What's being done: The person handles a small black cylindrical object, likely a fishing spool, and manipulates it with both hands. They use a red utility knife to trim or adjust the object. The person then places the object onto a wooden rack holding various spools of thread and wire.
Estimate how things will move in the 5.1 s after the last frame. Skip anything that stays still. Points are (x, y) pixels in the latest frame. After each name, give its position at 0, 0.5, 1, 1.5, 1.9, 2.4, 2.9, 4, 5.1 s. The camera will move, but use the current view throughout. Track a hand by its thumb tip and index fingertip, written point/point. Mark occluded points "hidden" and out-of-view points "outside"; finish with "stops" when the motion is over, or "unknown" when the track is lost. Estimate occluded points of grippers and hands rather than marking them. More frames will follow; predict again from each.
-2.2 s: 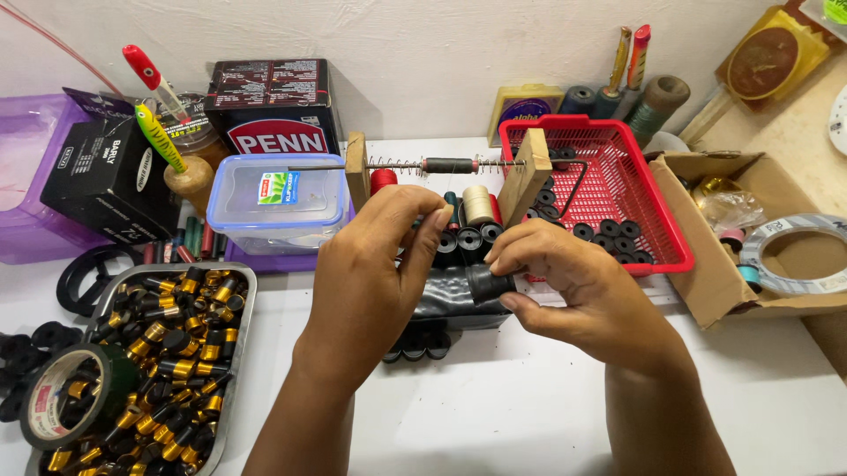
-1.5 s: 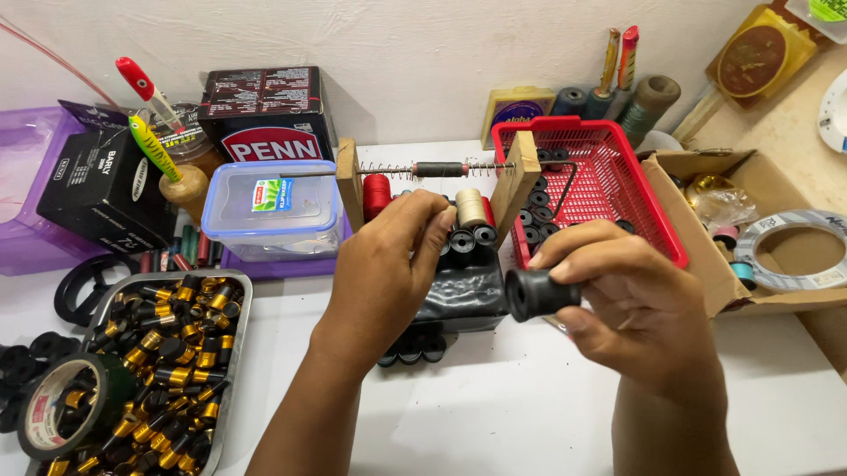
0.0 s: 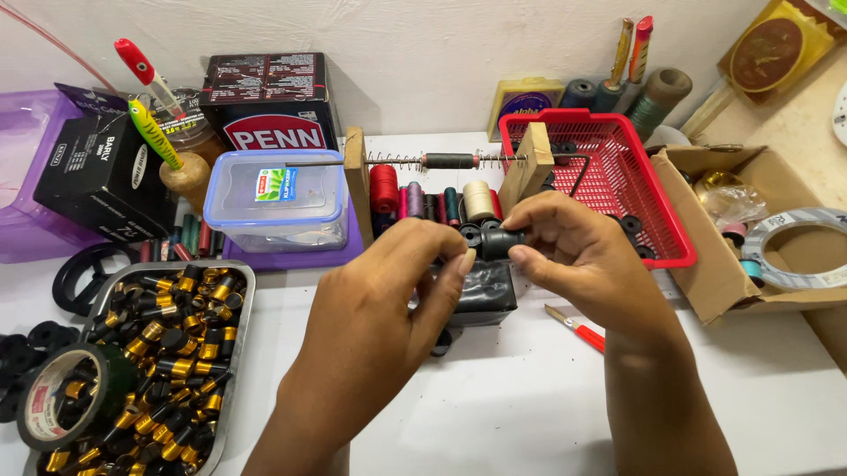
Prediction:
small black spool: (500, 243) (500, 269) (545, 290) (616, 217) (577, 200) (530, 225) (500, 267) (573, 279) (534, 225)
left hand: (464, 265)/(459, 266) (453, 222)/(449, 231) (470, 220)/(463, 231) (508, 283)/(505, 250) (516, 332)/(506, 307) (495, 311)/(484, 310) (464, 250)/(461, 248) (486, 240)/(470, 251) (494, 331)/(486, 327)
right hand: (514, 256)/(512, 232) (512, 284)/(508, 259) (568, 311)/(569, 274) (648, 236)/(648, 204) (600, 206)/(600, 189) (546, 233)/(545, 212) (515, 281)/(510, 255) (600, 296)/(602, 261) (549, 233)/(551, 212)

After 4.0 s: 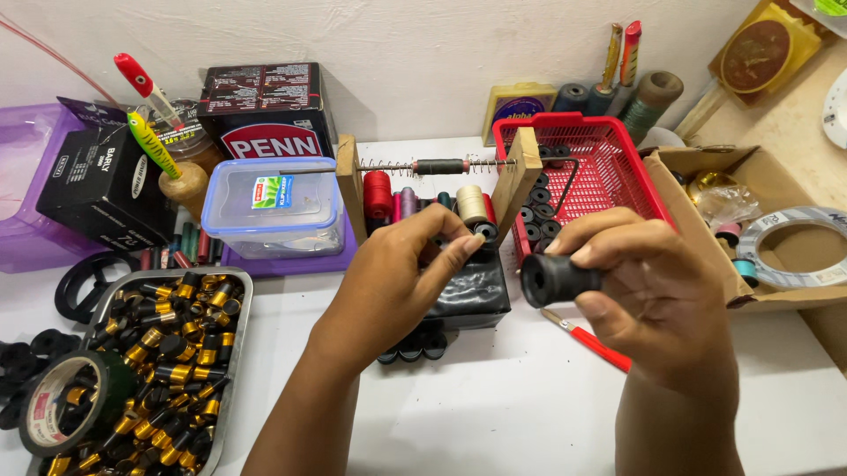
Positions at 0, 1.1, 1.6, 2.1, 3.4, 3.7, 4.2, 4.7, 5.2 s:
small black spool: (557, 279) (522, 228) (489, 261) (480, 279) (554, 208) (540, 211) (517, 212) (516, 210) (501, 210)
left hand: (474, 242)/(459, 253) (482, 332)/(475, 328) (437, 281)/(441, 274) (425, 231)/(424, 240) (509, 256)/(502, 266) (505, 252)/(500, 262) (496, 244)/(498, 248) (494, 240)/(495, 246) (481, 223)/(490, 222)
right hand: (584, 296)/(585, 261) (536, 235)/(538, 214) (501, 275)/(498, 249) (493, 296)/(491, 272) (573, 222)/(583, 199) (550, 231)/(570, 206) (516, 233)/(527, 199) (513, 229)/(523, 206) (497, 234)/(512, 228)

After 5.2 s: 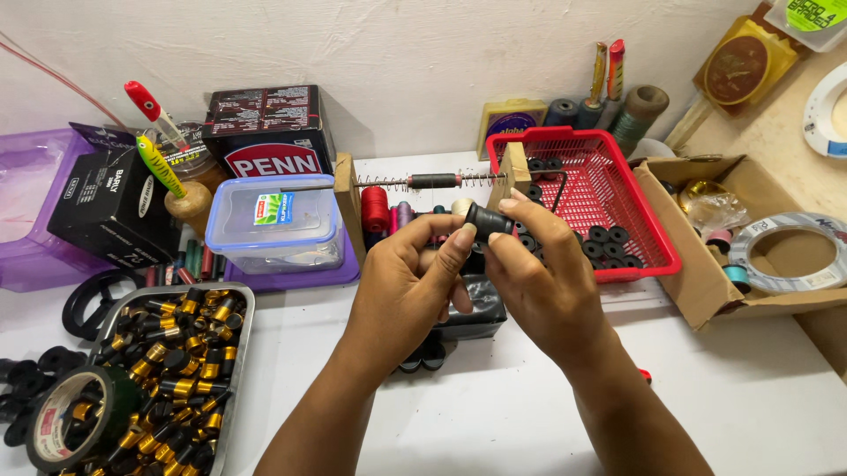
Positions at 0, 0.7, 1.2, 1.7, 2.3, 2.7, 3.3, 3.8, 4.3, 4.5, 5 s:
left hand: (469, 235)/(479, 233) (478, 244)/(484, 219) (477, 245)/(484, 215) (479, 251)/(490, 213) (478, 251)/(485, 217) (480, 249)/(496, 209) stops
right hand: (486, 245)/(499, 239) (497, 250)/(498, 216) (493, 248)/(507, 223) (498, 259)/(501, 224) (494, 258)/(517, 215) (499, 255)/(502, 222) (497, 260)/(501, 230) (500, 259)/(506, 221) (499, 260)/(506, 229) (497, 259)/(499, 230) (498, 261)/(507, 224)

